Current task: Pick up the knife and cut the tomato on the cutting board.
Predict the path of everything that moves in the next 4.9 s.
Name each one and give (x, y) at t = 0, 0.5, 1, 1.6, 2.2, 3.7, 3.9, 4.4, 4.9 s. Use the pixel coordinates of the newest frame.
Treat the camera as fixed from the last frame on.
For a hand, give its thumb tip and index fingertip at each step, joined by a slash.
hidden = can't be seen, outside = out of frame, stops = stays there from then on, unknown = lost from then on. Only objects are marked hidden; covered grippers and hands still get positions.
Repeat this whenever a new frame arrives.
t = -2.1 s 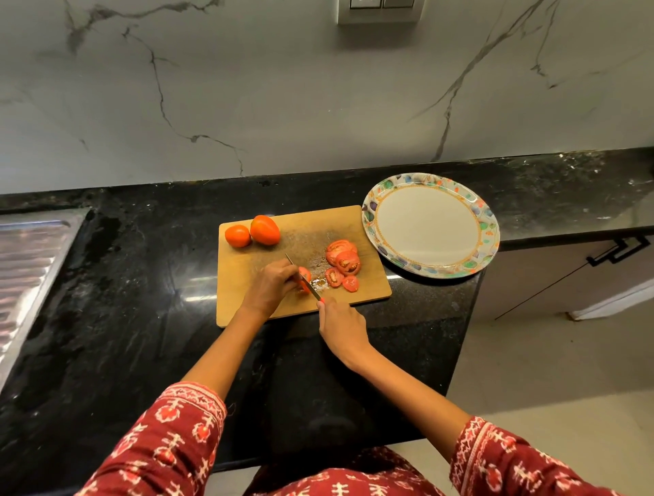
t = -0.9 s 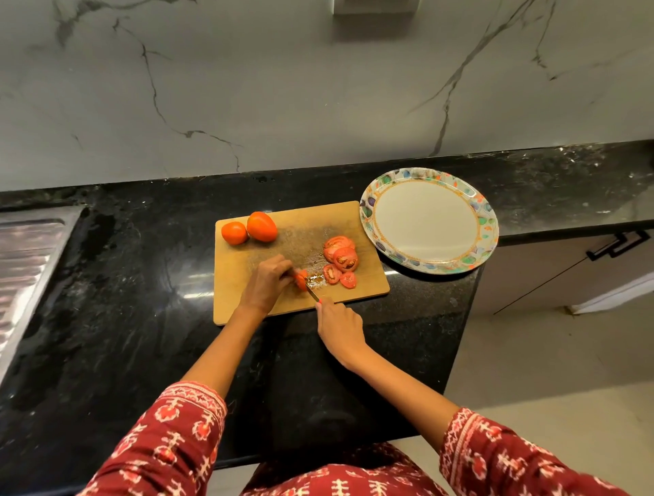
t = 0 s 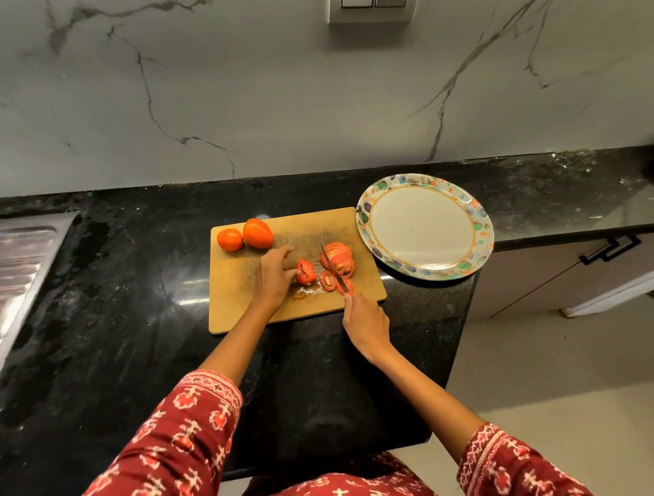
small kitchen knife: (338, 277) (356, 275) (365, 287) (349, 270) (341, 252) (314, 222) (313, 220) (325, 243) (337, 269)
small round tomato: (230, 240) (230, 240) (230, 240) (230, 240) (230, 240) hidden (235, 242) (292, 266) (319, 266)
tomato end piece: (306, 271) (318, 267) (319, 258) (315, 250) (314, 232) hidden hidden hidden hidden
pile of tomato slices: (338, 261) (338, 261) (332, 254) (332, 248) (332, 235) stops
left hand: (298, 273)/(290, 251) (309, 257)/(313, 269) (282, 259)/(284, 241) (283, 269)/(283, 253) (284, 259)/(285, 246) (259, 257)/(250, 217) (236, 254)/(240, 233) (305, 275)/(296, 252) (329, 278)/(319, 256)
right hand: (347, 292)/(351, 300) (365, 287)/(368, 291) (381, 291)/(387, 293) (372, 270)/(380, 267) (361, 255)/(367, 251) (329, 238)/(325, 251) (328, 240)/(324, 252) (339, 265)/(337, 280) (344, 285)/(344, 289)

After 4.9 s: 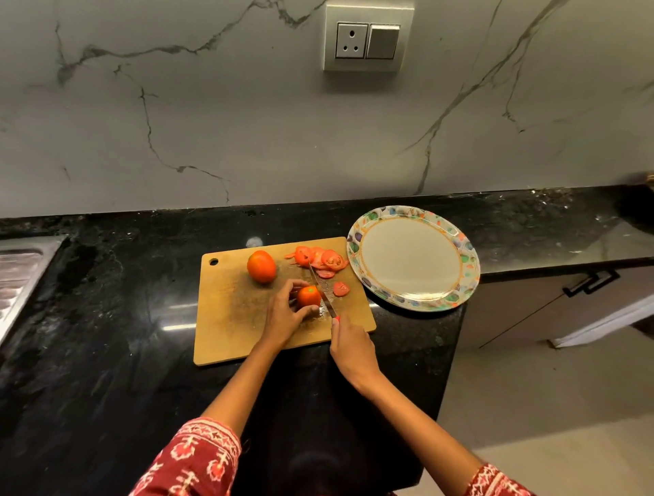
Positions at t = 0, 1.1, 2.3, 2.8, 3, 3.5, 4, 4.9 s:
small kitchen knife: (326, 300) (324, 298) (323, 306) (323, 305) (325, 311) (325, 316) (321, 299) (320, 297)
right hand: (333, 316)/(333, 320) (330, 314)/(334, 314) (330, 322)/(333, 322) (330, 321)/(331, 321) (335, 330)/(334, 325) (336, 337)/(336, 338) (327, 315)/(330, 319) (329, 314)/(331, 315)

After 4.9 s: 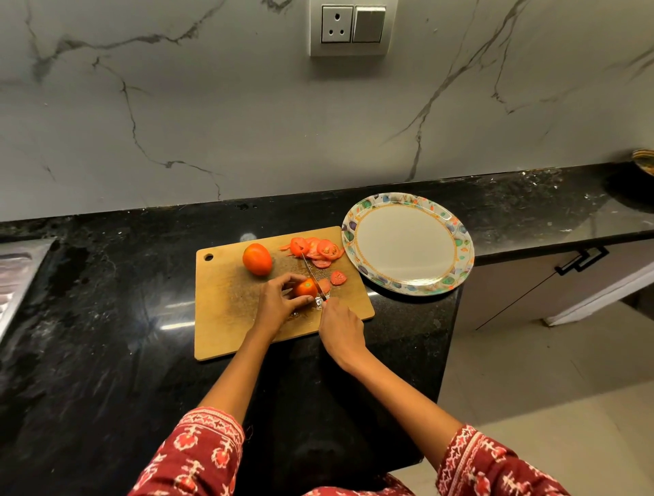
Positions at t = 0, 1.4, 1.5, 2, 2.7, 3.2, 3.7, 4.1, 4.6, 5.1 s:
small kitchen knife: (318, 286) (319, 298) (322, 305) (334, 304) (320, 292) (317, 289) (319, 297) (318, 301) (319, 304) (325, 301)
right hand: (327, 302)/(329, 304) (328, 310)/(327, 306) (331, 318)/(330, 314) (347, 329)/(346, 325) (329, 311)/(330, 313) (329, 309)/(330, 307) (327, 311)/(328, 312) (325, 312)/(326, 309) (329, 318)/(329, 313) (339, 325)/(338, 324)

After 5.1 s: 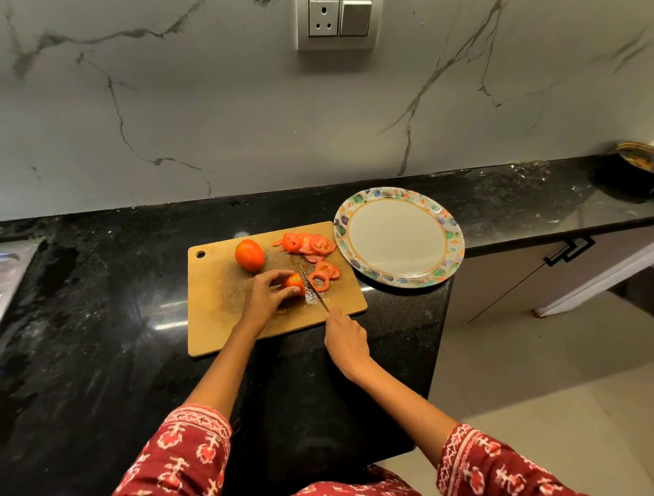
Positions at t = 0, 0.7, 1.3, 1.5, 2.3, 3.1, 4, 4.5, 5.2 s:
small kitchen knife: (318, 295) (307, 285) (305, 279) (308, 284) (311, 295) (318, 309) (314, 287) (311, 288) (308, 287)
right hand: (332, 318)/(332, 317) (316, 300)/(319, 301) (316, 297)/(318, 296) (320, 307)/(322, 304) (320, 310)/(321, 304) (329, 326)/(332, 324) (323, 306)/(326, 310) (320, 308)/(324, 308) (319, 303)/(319, 301)

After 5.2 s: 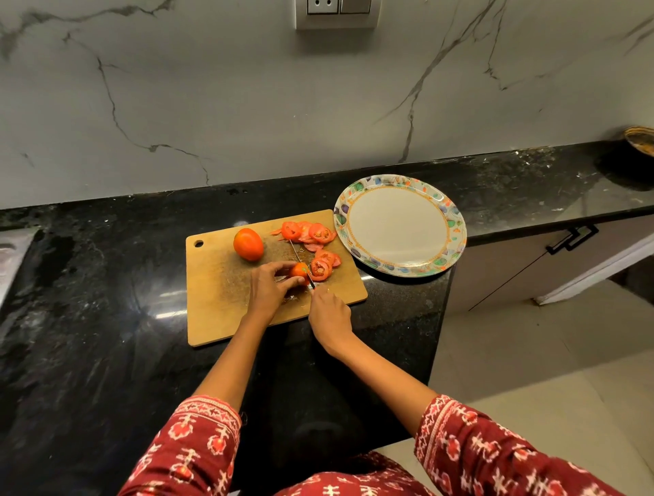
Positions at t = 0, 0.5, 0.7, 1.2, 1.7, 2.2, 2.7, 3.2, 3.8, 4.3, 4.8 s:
small kitchen knife: (308, 276) (309, 283) (309, 285) (319, 295) (305, 273) (301, 268) (303, 272) (308, 283) (309, 288) (319, 292) (307, 277)
right hand: (319, 293)/(319, 290) (316, 297)/(317, 294) (316, 298)/(317, 294) (334, 314)/(334, 311) (316, 292)/(319, 292) (311, 286)/(315, 285) (314, 290)/(316, 287) (318, 297)/(318, 294) (320, 299)/(319, 296) (336, 313)/(336, 310) (316, 295)/(319, 298)

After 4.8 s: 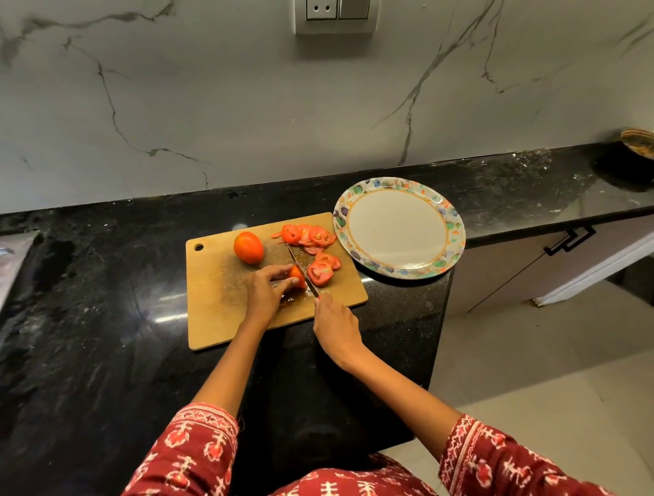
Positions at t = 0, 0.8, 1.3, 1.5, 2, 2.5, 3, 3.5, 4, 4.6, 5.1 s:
small kitchen knife: (308, 280) (310, 275) (309, 275) (306, 272) (309, 278) (311, 285) (311, 286) (316, 298) (320, 280) (320, 276) (304, 286)
right hand: (317, 297)/(320, 301) (320, 293)/(323, 296) (323, 292)/(323, 292) (320, 289)/(321, 289) (319, 292)/(321, 295) (319, 298)/(321, 299) (318, 297)/(320, 298) (327, 312)/(329, 310) (328, 299)/(333, 303) (327, 293)/(331, 300) (312, 303)/(316, 307)

